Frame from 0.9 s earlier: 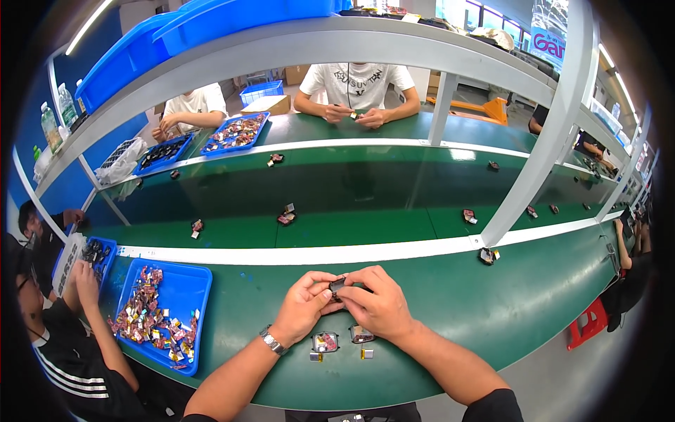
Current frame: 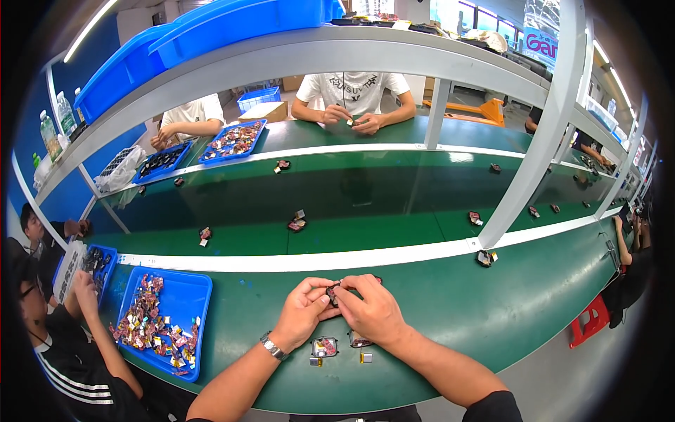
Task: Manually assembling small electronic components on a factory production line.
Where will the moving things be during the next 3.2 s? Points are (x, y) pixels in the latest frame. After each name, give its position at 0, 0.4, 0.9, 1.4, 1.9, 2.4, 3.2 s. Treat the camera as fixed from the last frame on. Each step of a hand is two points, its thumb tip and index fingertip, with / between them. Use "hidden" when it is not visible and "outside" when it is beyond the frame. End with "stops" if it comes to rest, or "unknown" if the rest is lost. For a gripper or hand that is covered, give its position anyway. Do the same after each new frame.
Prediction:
black casing with red circuit board and battery: (333, 294) (334, 295) (333, 292) (334, 291) (381, 225) (393, 224) (393, 224)
black casing with red circuit board and battery: (297, 223) (297, 223) (297, 223) (297, 223) (297, 223) (310, 221) (304, 311)
right hand: (343, 299)/(339, 290) (345, 301)/(339, 292) (343, 299)/(338, 294) (334, 305)/(334, 291) (373, 232)/(378, 220) (331, 230)/(344, 203) (346, 297)/(344, 267)

